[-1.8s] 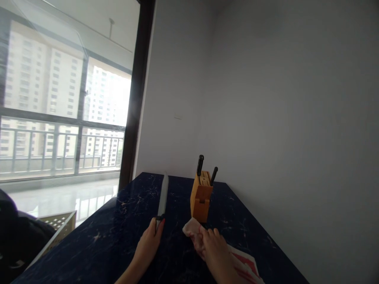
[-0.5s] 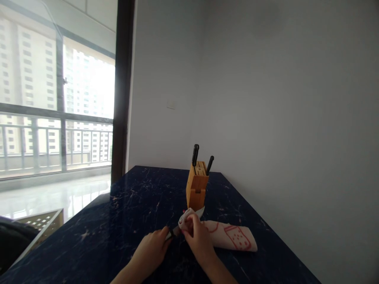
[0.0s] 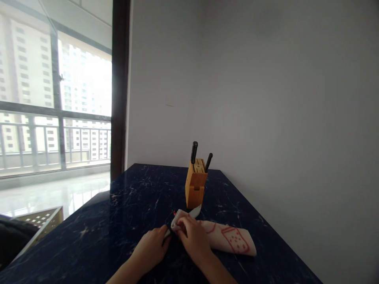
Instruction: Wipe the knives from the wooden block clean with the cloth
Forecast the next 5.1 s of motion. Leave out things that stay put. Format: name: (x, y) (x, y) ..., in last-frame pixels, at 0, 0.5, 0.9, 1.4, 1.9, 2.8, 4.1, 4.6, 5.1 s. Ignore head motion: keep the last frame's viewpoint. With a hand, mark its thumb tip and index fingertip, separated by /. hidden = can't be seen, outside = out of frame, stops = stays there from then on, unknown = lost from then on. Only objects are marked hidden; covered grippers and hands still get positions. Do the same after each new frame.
large chef's knife: (179, 223) (177, 228) stops
white cloth with red pattern: (220, 235) (224, 240) (227, 245) (231, 251) (233, 253) (230, 255) (230, 255) (229, 257) (229, 259)
right hand: (182, 229)/(179, 227) (189, 226)/(180, 220) (188, 228)/(180, 223) (190, 229)/(183, 220) (191, 228)/(185, 220) (184, 232)/(181, 229) (186, 233)/(179, 225) (186, 234)/(179, 227) (184, 239)/(179, 233)

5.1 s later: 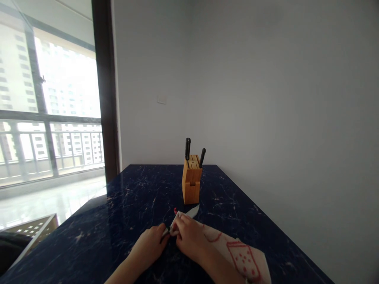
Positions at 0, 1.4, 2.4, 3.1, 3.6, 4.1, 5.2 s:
white cloth with red pattern: (225, 247) (242, 243) (231, 244) (239, 245) (241, 244) (221, 246) (222, 250)
right hand: (182, 233)/(176, 228) (206, 211)/(203, 207) (190, 215)/(186, 214) (199, 217)/(194, 212) (204, 215)/(199, 210) (180, 226)/(174, 223) (176, 229)/(173, 230)

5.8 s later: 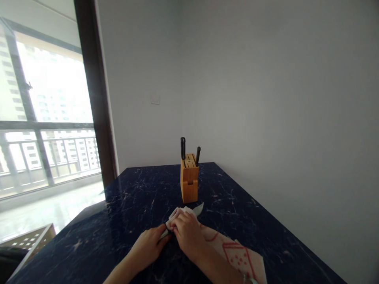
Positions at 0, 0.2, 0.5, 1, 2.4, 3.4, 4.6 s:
white cloth with red pattern: (222, 247) (224, 246) (223, 247) (224, 248) (225, 248) (224, 248) (240, 241)
right hand: (176, 227)/(173, 229) (176, 231)/(174, 232) (177, 228)/(174, 228) (177, 229)/(174, 230) (177, 233)/(174, 234) (177, 229)/(173, 232) (201, 208)/(196, 205)

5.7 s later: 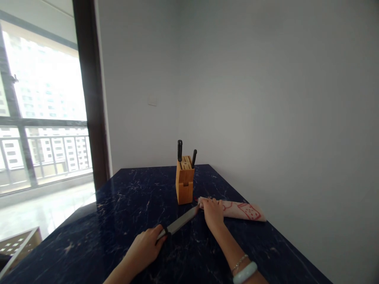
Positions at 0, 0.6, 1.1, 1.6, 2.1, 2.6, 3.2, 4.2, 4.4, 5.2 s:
large chef's knife: (178, 223) (174, 218) (171, 216) (174, 221) (173, 221) (172, 220) (171, 221) (171, 225) (174, 221) (172, 221)
white cloth with red pattern: (233, 209) (233, 209) (232, 209) (220, 213) (217, 216) (213, 216) (212, 216) (210, 218) (219, 218) (209, 219)
left hand: (164, 233)/(164, 235) (162, 226)/(158, 230) (161, 229)/(158, 230) (164, 233)/(163, 230) stops
right hand: (206, 203)/(202, 202) (209, 197)/(210, 197) (207, 198)/(209, 198) (192, 210)/(190, 209) (186, 216)/(182, 214) (184, 218)/(180, 212) (183, 217)/(178, 212) (178, 216)/(175, 219) (188, 211)/(184, 212) (180, 221)/(175, 220)

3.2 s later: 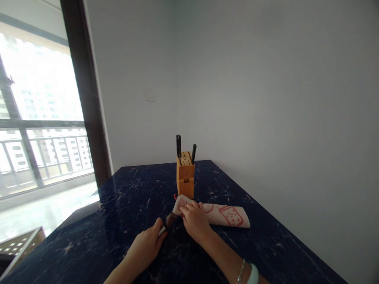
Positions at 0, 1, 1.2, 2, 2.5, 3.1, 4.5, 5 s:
white cloth with red pattern: (214, 213) (212, 215) (221, 215) (211, 216) (219, 215) (229, 214) (208, 221) (210, 222)
right hand: (184, 215)/(179, 210) (179, 214)/(176, 217) (189, 209)/(185, 209) (181, 219)/(176, 218) (188, 210)/(183, 211) (198, 203)/(195, 202) (176, 226)/(171, 225) (176, 225)/(172, 227)

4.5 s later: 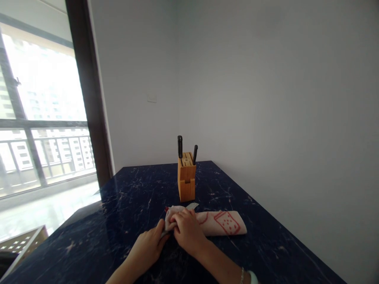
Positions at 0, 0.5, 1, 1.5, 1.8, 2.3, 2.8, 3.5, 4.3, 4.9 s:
large chef's knife: (176, 222) (176, 221) (176, 220) (177, 219) (180, 217) (162, 190) (158, 194) (138, 216) (149, 212) (152, 213)
white cloth with red pattern: (208, 222) (211, 223) (210, 224) (232, 219) (238, 220) stops
left hand: (166, 233)/(167, 229) (166, 233)/(165, 233) (165, 233)/(165, 232) (167, 233)/(166, 231) (167, 231)/(166, 233) (156, 213)/(162, 212) (153, 209)/(162, 204) (162, 214)/(162, 210) (162, 214)/(166, 211) (159, 212)/(166, 213)
right hand: (176, 227)/(172, 226) (176, 227)/(172, 228) (176, 228)/(173, 227) (199, 206)/(195, 206) (207, 198)/(207, 188) (201, 193)/(203, 184) (198, 199)/(197, 199) (188, 203)/(188, 205) (180, 212)/(180, 210) (199, 203)/(200, 200)

